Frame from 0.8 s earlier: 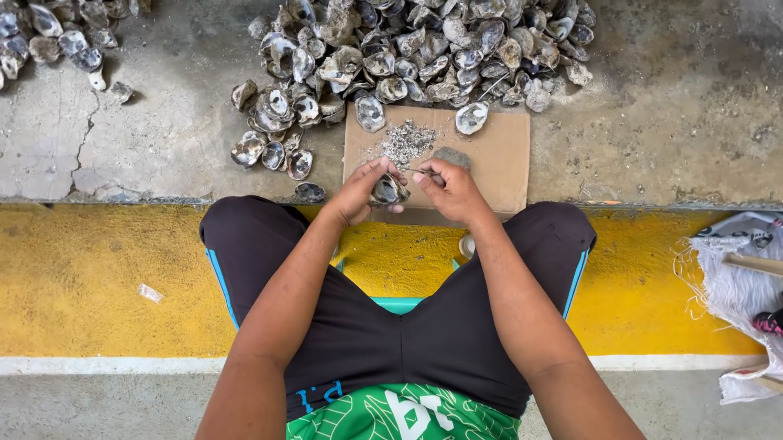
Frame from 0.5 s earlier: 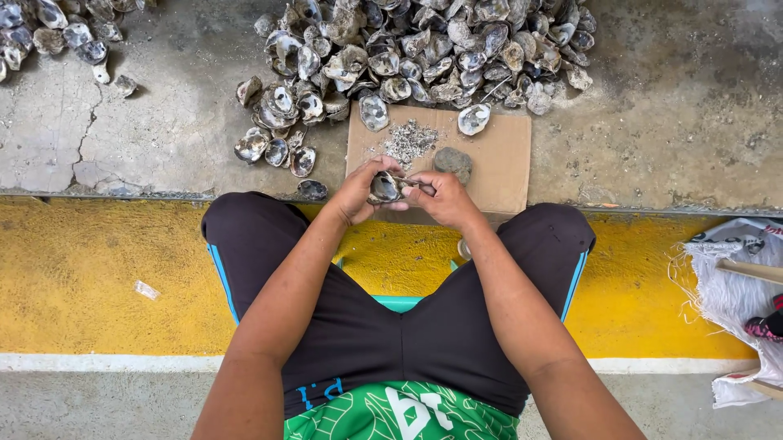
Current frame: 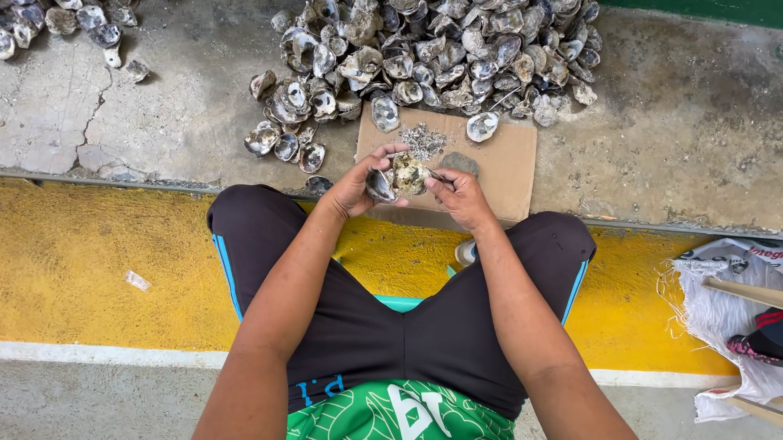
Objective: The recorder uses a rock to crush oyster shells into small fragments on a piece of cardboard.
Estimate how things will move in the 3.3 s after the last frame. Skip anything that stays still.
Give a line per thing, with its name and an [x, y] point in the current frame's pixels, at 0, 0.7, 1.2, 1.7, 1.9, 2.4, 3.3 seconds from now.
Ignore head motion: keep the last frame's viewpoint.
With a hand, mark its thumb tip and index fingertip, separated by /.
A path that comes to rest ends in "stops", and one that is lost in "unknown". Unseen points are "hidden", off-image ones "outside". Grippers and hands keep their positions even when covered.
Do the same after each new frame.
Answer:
oyster shell with dark interior: [380, 186] [359, 170] [345, 160] stops
rough yellowish oyster shell: [410, 175] [433, 164] [415, 162] [412, 180] stops
thin metal nail: [438, 177] [428, 182] [406, 193] [440, 184] [433, 181] stops
left hand: [388, 162]/[407, 146] [367, 137]/[359, 131] [410, 166]/[407, 159] [408, 191]/[408, 180] [407, 199]/[413, 173] [409, 193]/[410, 163] [409, 195]/[408, 164]
right hand: [427, 182]/[423, 180] [430, 180]/[432, 170] [414, 188]/[415, 182] [446, 169]/[440, 170] [435, 181]/[431, 177] stops

